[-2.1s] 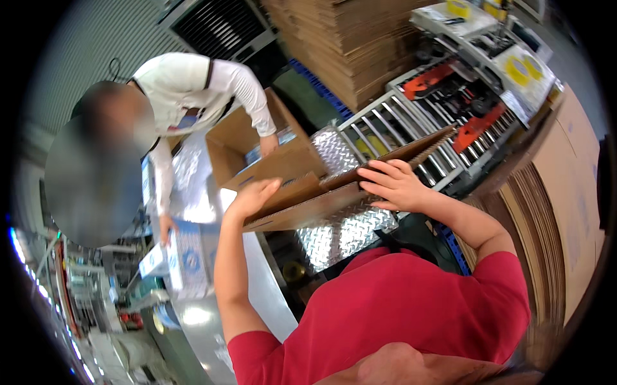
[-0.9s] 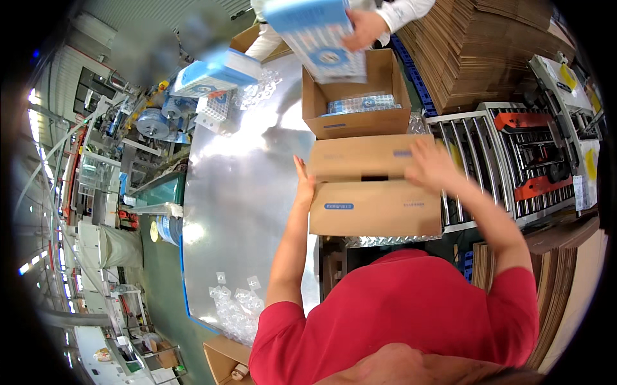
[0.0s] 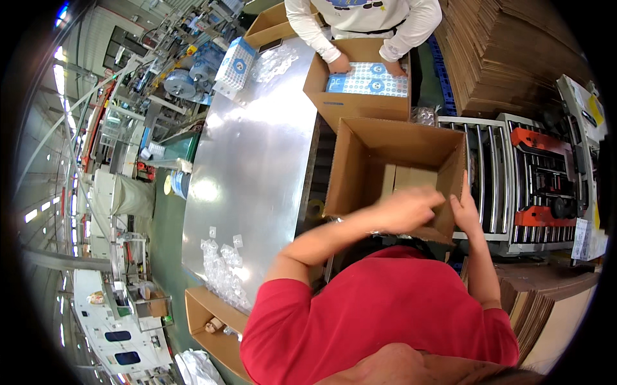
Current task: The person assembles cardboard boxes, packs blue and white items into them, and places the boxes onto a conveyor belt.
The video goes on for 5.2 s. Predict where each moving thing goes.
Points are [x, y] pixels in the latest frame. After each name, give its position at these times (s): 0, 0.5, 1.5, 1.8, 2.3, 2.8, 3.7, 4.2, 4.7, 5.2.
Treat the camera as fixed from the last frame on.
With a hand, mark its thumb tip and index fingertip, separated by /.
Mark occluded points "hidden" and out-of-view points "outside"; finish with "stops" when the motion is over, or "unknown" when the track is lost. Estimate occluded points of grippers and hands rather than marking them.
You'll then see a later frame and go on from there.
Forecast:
brown cardboard box: [397, 179] [409, 175] [367, 172] [363, 172] [366, 170] [334, 166] stops
blue and white tissue pack: hidden [158, 150] [199, 140] [227, 137] [298, 164] [315, 174] [328, 128] [469, 160] [374, 178] [365, 185]
blue and white tissue pack: hidden hidden [136, 150] [136, 150] [136, 150] [183, 144] [244, 149] [342, 173] [360, 202] [340, 200]
blue and white tissue pack: hidden hidden hidden hidden hidden hidden [169, 123] [169, 123] [169, 123] [182, 142]
left hand: [421, 208]/[431, 191] [361, 201]/[359, 199] [213, 125]/[204, 123] [247, 140]/[243, 133] [284, 197]/[288, 179] [211, 129]/[202, 127] [251, 169]/[237, 148] [341, 198]/[357, 172] [355, 216]/[365, 202] [215, 135]/[209, 132]
right hand: [453, 195]/[463, 172] [469, 182]/[465, 168] [444, 191]/[445, 174] [439, 188]/[437, 173] [440, 185]/[441, 167] [427, 163]/[432, 133] [333, 148]/[334, 113] [470, 185]/[461, 170] [386, 189]/[365, 172] [366, 193]/[358, 185]

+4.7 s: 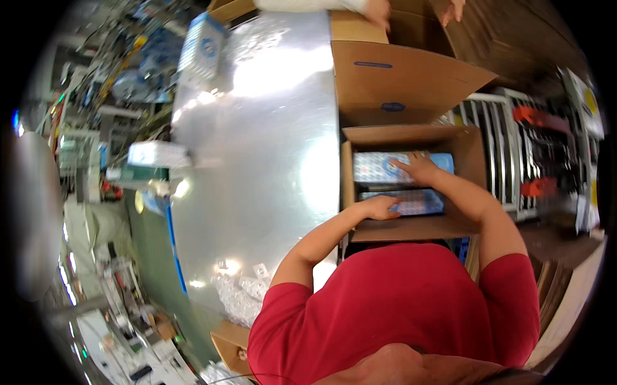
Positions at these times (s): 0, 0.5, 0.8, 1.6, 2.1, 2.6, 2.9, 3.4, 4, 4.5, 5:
blue and white tissue pack: [402, 167] [396, 177] [382, 189] [382, 189] [382, 189] [382, 189] [382, 189] hidden hidden hidden hidden
blue and white tissue pack: [403, 202] [386, 205] [386, 205] [386, 205] [386, 205] [386, 205] [386, 205] hidden hidden hidden hidden
blue and white tissue pack: [159, 154] [172, 168] [184, 197] [236, 206] [240, 211] [271, 250] [481, 131] [515, 159] [399, 161] [396, 172] [396, 172]
blue and white tissue pack: hidden [102, 185] [102, 185] [102, 185] [161, 170] [242, 212] [277, 173] [384, 206] [408, 211] stops
bunch of clear plastic hooks: hidden hidden hidden hidden hidden hidden hidden hidden [239, 279] [256, 284] [268, 253]
left hand: [394, 215]/[398, 197] [198, 137]/[188, 134] [275, 178]/[271, 164] [179, 169]/[160, 165] [214, 161]/[212, 158] [254, 204]/[235, 184] [277, 185]/[258, 157] [408, 207]/[412, 187] [355, 215]/[352, 201] [266, 281]/[254, 286] [290, 251]/[273, 252]
right hand: [417, 180]/[393, 163] [397, 186]/[386, 177] [342, 169]/[319, 157] [325, 196]/[288, 182] [323, 195]/[286, 180] [323, 203]/[289, 198] [496, 183]/[486, 135] [507, 210]/[506, 182] [410, 160]/[388, 150] [418, 173]/[410, 152] [399, 167]/[388, 155]

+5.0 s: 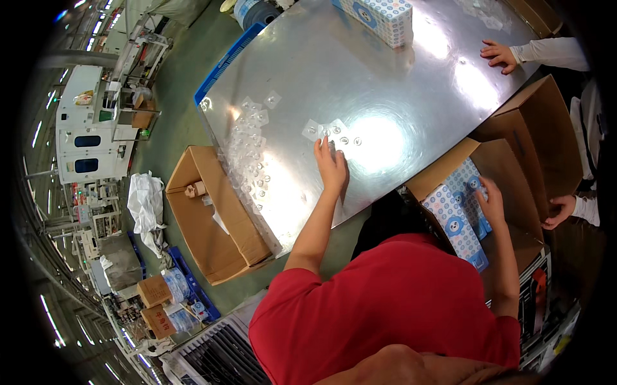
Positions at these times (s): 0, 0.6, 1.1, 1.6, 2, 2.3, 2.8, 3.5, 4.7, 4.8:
blue and white tissue pack: [376, 16] [376, 16] [376, 16] [376, 16] [412, 34] [452, 75] [429, 93] [534, 309] [573, 288] [575, 300]
blue and white tissue pack: hidden hidden outside outside outside outside [382, 28] [568, 197] [552, 316] [555, 326]
bunch of clear plastic hooks: [334, 135] [333, 137] [348, 141] [475, 188] hidden hidden hidden hidden hidden hidden
left hand: [340, 153]/[327, 138] [335, 147]/[334, 140] [318, 144]/[313, 133] [338, 155]/[338, 142] [440, 58]/[434, 40] [421, 61]/[423, 42] [338, 71]/[342, 39] [449, 134]/[464, 84] [465, 170]/[476, 157] [466, 167]/[477, 151]
right hand: [476, 195]/[478, 180] [343, 157]/[339, 139] [343, 164]/[343, 157] [466, 192]/[469, 188] [471, 208]/[473, 198] [479, 147]/[479, 122] [419, 125]/[398, 87] [508, 329]/[515, 309] [486, 219]/[504, 207] [489, 220]/[506, 210]

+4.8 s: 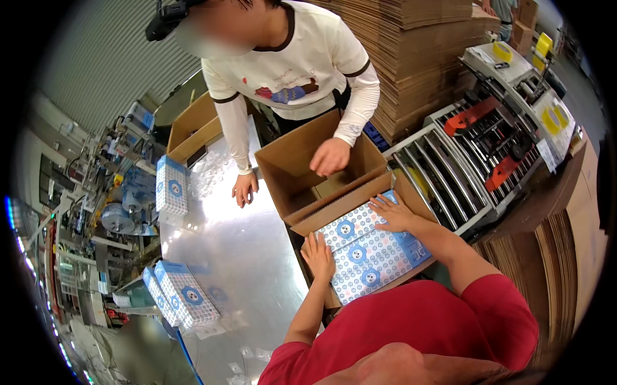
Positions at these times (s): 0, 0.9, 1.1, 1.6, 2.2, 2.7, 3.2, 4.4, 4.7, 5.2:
brown cardboard box: [368, 241] [403, 220] [407, 219] [408, 227] [398, 226] [460, 145] [478, 133] hidden hidden hidden
brown cardboard box: hidden hidden hidden hidden [585, 212] [585, 212] [585, 212] [466, 167] [392, 185] [411, 233]
left hand: [327, 248]/[316, 236] [376, 248]/[362, 228] [406, 259]/[398, 226] [410, 207]/[406, 188] [373, 245]/[357, 242] [447, 152]/[430, 144] [443, 174]/[441, 181] [344, 235]/[349, 227] [354, 286]/[359, 272] [387, 235]/[377, 210]
right hand: [377, 227]/[371, 207] [415, 226]/[410, 187] [434, 231]/[418, 204] [436, 216]/[448, 185] [421, 187]/[427, 175] [467, 141]/[470, 126] [476, 273]/[476, 270] [523, 265]/[520, 265] [496, 184]/[502, 182] [463, 242]/[465, 223]

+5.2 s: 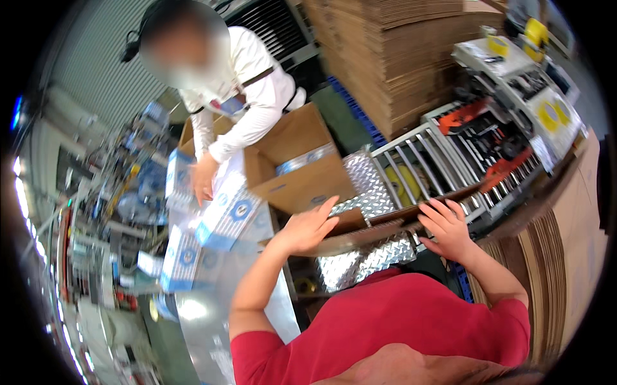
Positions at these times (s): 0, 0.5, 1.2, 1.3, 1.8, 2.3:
brown cardboard box: [376, 226] [302, 232] [313, 232] [326, 232] [377, 206] [361, 222]
left hand: [336, 222]/[333, 199] [284, 243]/[275, 252] [276, 234]/[259, 226] [276, 236]/[292, 230] [306, 252]/[301, 231] [354, 234]/[348, 214]
right hand: [424, 239]/[423, 219] [339, 264]/[328, 258] [338, 205]/[338, 181] [360, 224]/[355, 198] [453, 187]/[437, 192] [411, 210]/[415, 177]

